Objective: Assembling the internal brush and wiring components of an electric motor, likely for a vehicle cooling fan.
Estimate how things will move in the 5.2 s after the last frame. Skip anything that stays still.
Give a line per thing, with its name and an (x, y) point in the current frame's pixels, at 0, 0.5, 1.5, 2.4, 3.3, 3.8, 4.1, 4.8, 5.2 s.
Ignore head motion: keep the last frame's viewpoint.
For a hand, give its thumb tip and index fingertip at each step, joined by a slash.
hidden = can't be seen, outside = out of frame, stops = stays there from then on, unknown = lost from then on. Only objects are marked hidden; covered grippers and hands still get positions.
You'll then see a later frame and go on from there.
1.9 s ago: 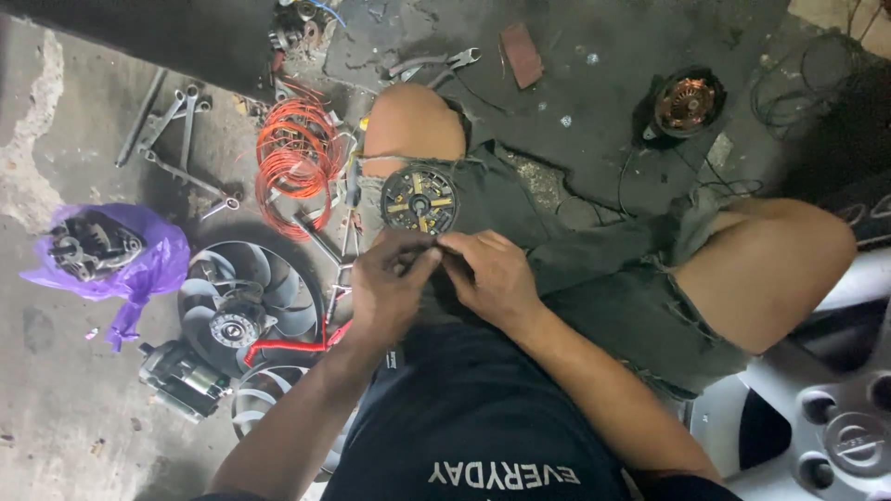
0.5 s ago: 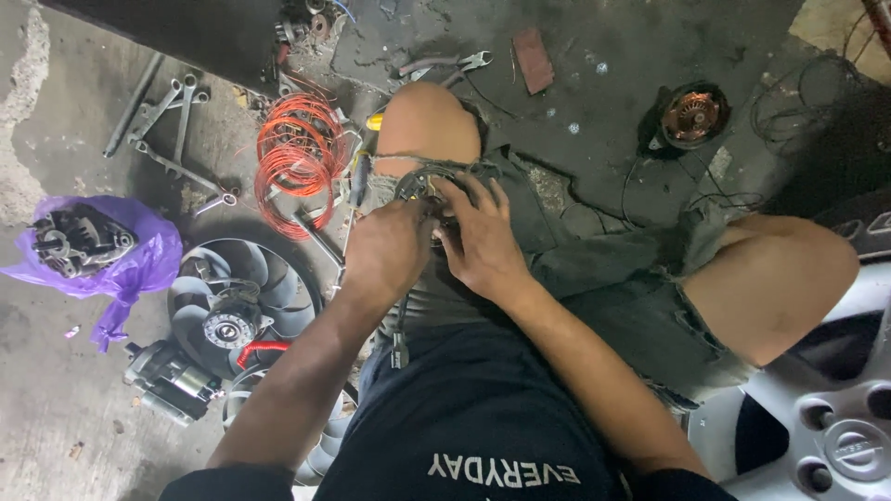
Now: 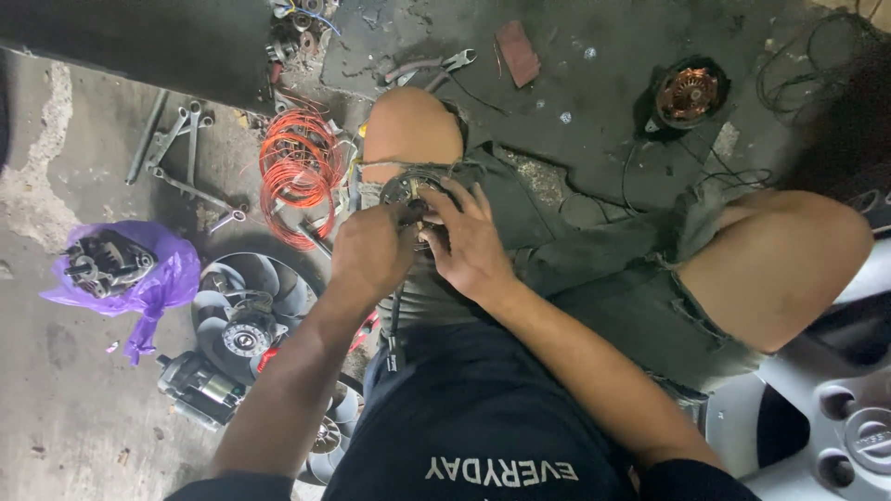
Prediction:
round black motor brush holder plate with cable: (418, 203) (421, 208) (421, 211) (427, 215) stops
left hand: (406, 228)/(408, 220) (405, 227)/(414, 224) (412, 223)/(416, 215) (416, 235)/(424, 224) (418, 237)/(417, 219) (417, 245)/(404, 226) (414, 249)/(405, 233) (419, 265)/(408, 258) (415, 258)/(408, 251)
right hand: (424, 236)/(421, 192) (422, 236)/(424, 201) (429, 237)/(427, 211) (434, 239)/(430, 225) (436, 245)/(436, 238) (436, 262)/(438, 246) (438, 261)/(433, 235) stops

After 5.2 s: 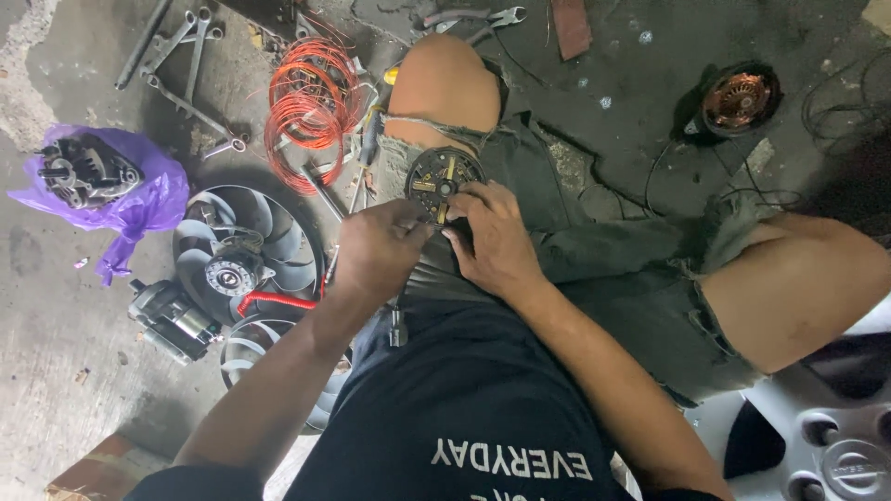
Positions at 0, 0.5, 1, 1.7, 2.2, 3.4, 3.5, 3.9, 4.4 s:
round black motor brush holder plate with cable: (445, 186) (444, 185) (442, 183) (442, 183) (442, 182) (451, 176) (451, 176) (459, 149) (432, 112)
left hand: (428, 227)/(421, 218) (420, 223)/(414, 220) (424, 217)/(421, 220) (430, 220)/(421, 220) (431, 214)/(419, 215) (417, 136)/(427, 123) (423, 143)/(429, 125) (433, 124)/(436, 118) (396, 119)/(401, 117)
right hand: (446, 231)/(449, 203) (446, 229)/(450, 201) (447, 229)/(451, 201) (446, 230)/(452, 198) (446, 229)/(452, 196) (488, 205)/(509, 175) (499, 200)/(520, 163) (554, 184)/(553, 125) (578, 147)/(578, 120)

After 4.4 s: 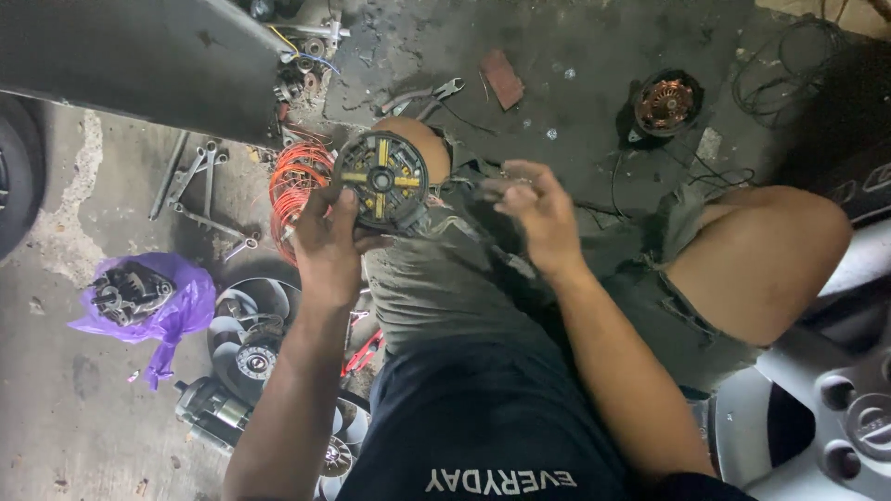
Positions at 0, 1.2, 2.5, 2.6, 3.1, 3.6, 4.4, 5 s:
round black motor brush holder plate with cable: (381, 180) (388, 254) (390, 255) stops
left hand: (342, 193)/(352, 190) (378, 287)/(359, 258) (415, 322)/(405, 353) (414, 324)/(403, 354) (411, 313)/(403, 354) (429, 342)/(417, 350) (422, 302)/(418, 290) (395, 269)/(387, 265)
right hand: (504, 186)/(504, 163) (613, 133)/(630, 106) (646, 127)/(634, 88) (639, 124)/(628, 95) (635, 142)/(623, 117) (593, 127)/(614, 98) (437, 311)/(455, 256) (481, 274)/(496, 244)

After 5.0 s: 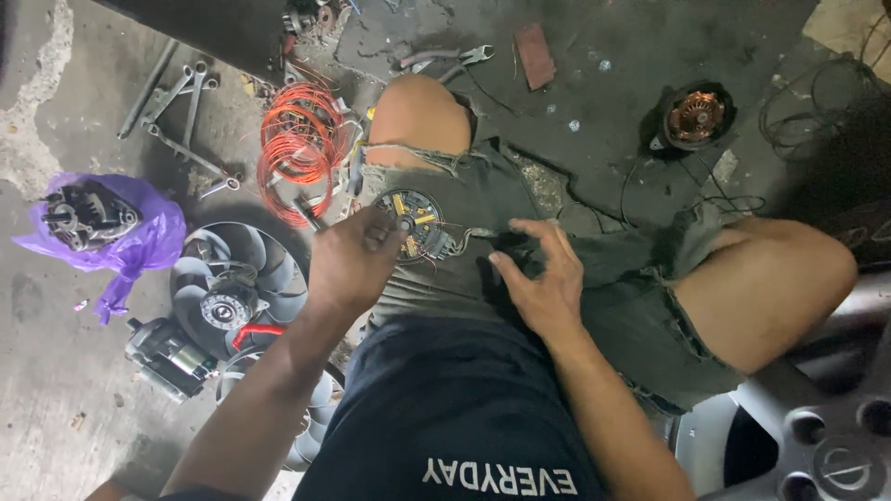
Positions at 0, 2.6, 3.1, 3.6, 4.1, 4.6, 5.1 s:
left hand: (403, 236)/(393, 231) (403, 233)/(402, 228) (415, 241)/(410, 234) (412, 235)/(407, 233) (412, 242)/(410, 245) (409, 241)/(410, 244) (417, 234)/(413, 235)

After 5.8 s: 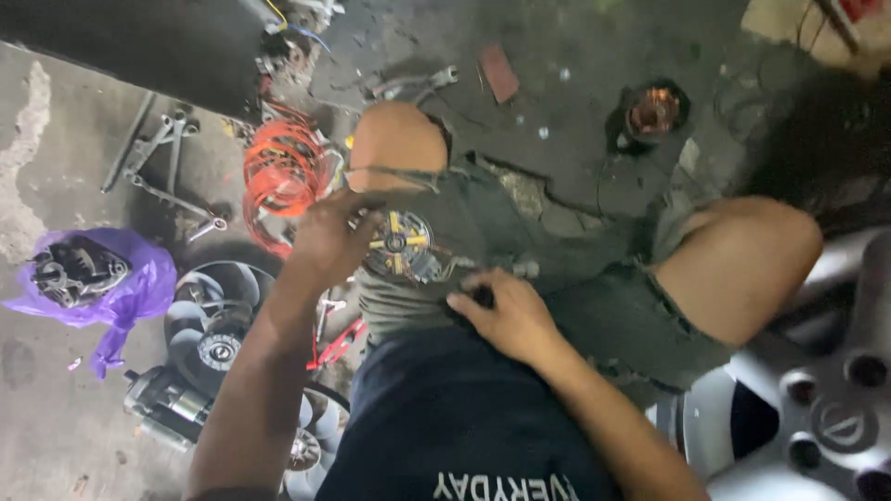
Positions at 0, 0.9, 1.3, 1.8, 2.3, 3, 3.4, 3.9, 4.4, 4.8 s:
round black motor brush holder plate with cable: (397, 244) (428, 251) (433, 249) (435, 236) (425, 236) (408, 230) (417, 230) stops
left hand: (377, 221)/(382, 203) (393, 272)/(430, 248) (380, 275)/(438, 244) (396, 261)/(439, 236) (408, 267)/(419, 238) (404, 274)/(416, 233) (410, 274)/(412, 224) (406, 266)/(412, 236) (411, 264)/(415, 247) (416, 262)/(415, 246)
right hand: (450, 296)/(469, 284) (475, 261)/(478, 245) (465, 263)/(471, 231) (473, 234)/(473, 195) (453, 231)/(442, 200) (434, 214)/(419, 187) (430, 265)/(416, 233) (425, 268)/(408, 237) (427, 251)/(419, 227) (427, 245)/(420, 239)

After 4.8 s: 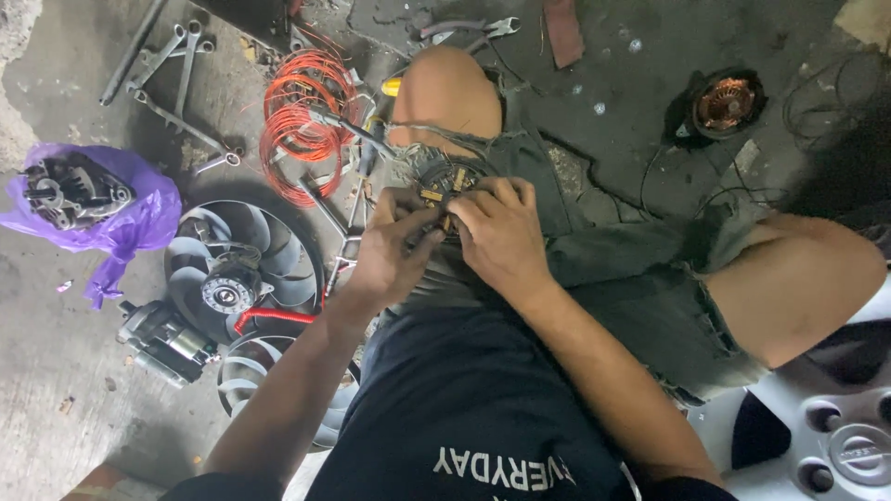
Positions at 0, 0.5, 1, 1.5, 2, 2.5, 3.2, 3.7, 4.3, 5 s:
left hand: (443, 232)/(443, 214) (441, 233)/(442, 212) (440, 232)/(441, 216) (439, 234)/(440, 219) (442, 233)/(443, 218) (443, 232)/(442, 217) (441, 233)/(448, 216) (441, 234)/(445, 218) (442, 232)/(445, 211) (440, 214)/(444, 212)

